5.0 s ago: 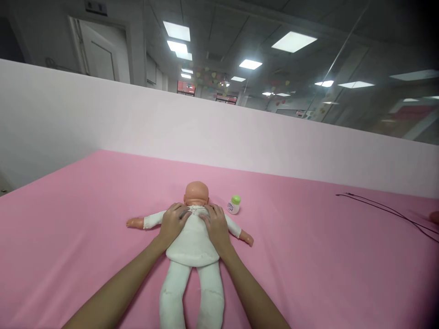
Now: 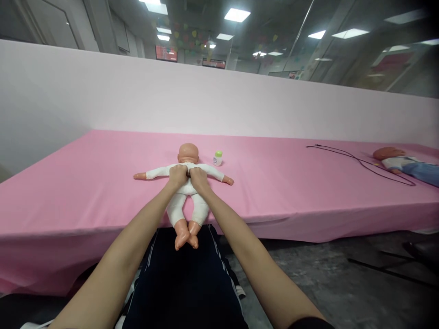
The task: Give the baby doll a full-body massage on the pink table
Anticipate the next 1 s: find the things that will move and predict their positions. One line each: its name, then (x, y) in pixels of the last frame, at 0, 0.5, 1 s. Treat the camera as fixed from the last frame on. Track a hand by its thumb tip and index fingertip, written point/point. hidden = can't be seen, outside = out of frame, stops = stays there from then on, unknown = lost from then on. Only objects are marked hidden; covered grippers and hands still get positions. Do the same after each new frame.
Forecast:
left hand: (185, 174)/(186, 177) (188, 178)/(187, 182) (185, 188)/(186, 191)

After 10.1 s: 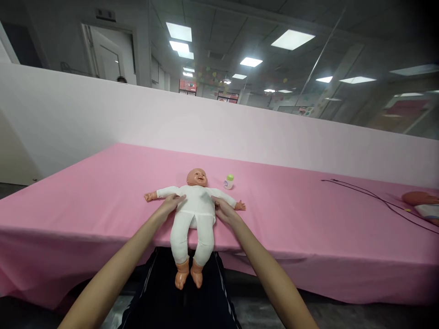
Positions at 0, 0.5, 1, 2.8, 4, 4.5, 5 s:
baby doll in white outfit: (195, 207) (196, 205) (197, 199) stops
left hand: (191, 201)/(188, 195) (193, 211)/(192, 203) (197, 202)/(193, 200) unknown
right hand: (210, 196)/(209, 195) (200, 215)/(206, 195) (207, 200)/(208, 196) (197, 188)/(199, 174) (212, 172)/(209, 177) (205, 165)/(202, 166) (203, 167)/(203, 167)

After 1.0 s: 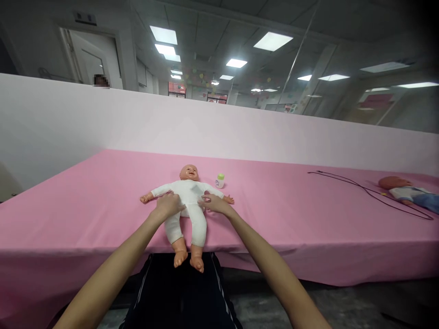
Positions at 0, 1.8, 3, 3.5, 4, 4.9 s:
right hand: (198, 201)/(200, 197) (185, 190)/(187, 175) (201, 173)/(199, 178) (195, 166)/(193, 167) (194, 168)/(194, 168) (194, 167)/(192, 170)

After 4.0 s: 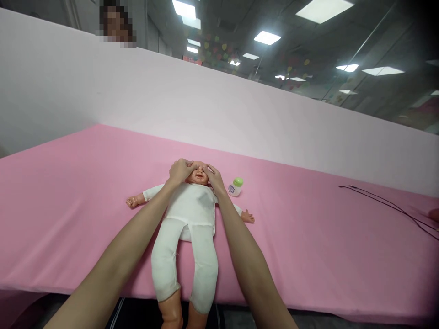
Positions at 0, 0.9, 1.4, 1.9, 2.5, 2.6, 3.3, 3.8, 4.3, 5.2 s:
left hand: (198, 165)/(195, 168) (197, 162)/(193, 170) (200, 165)/(197, 172) (195, 180)/(196, 168) (196, 182)/(197, 171) (197, 182)/(197, 171) (193, 178)/(194, 173) (184, 190)/(178, 179) (142, 200)/(147, 193) (181, 213)/(189, 218)
right hand: (204, 166)/(204, 164) (205, 165)/(201, 168) (205, 166)/(201, 167) (206, 184)/(205, 164) (206, 184)/(204, 165) (205, 185)/(204, 165) (208, 175)/(206, 164) (206, 188)/(210, 183) (245, 227)/(246, 222) (200, 223)/(194, 221)

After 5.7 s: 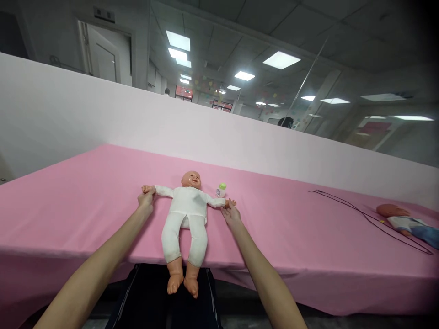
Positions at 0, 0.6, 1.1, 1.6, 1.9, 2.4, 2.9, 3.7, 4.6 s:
left hand: (157, 186)/(155, 188) (181, 200)/(186, 199) (170, 190)/(168, 186) (170, 192)/(170, 188) (162, 187)/(162, 188) (176, 198)/(180, 194) (172, 194)/(174, 190) (168, 191)/(170, 188) (171, 194)/(174, 190)
right hand: (228, 195)/(226, 199) (205, 208)/(200, 203) (219, 198)/(221, 193) (217, 200)/(217, 195) (224, 197)/(226, 193) (207, 208)/(204, 200) (213, 203)/(214, 196) stops

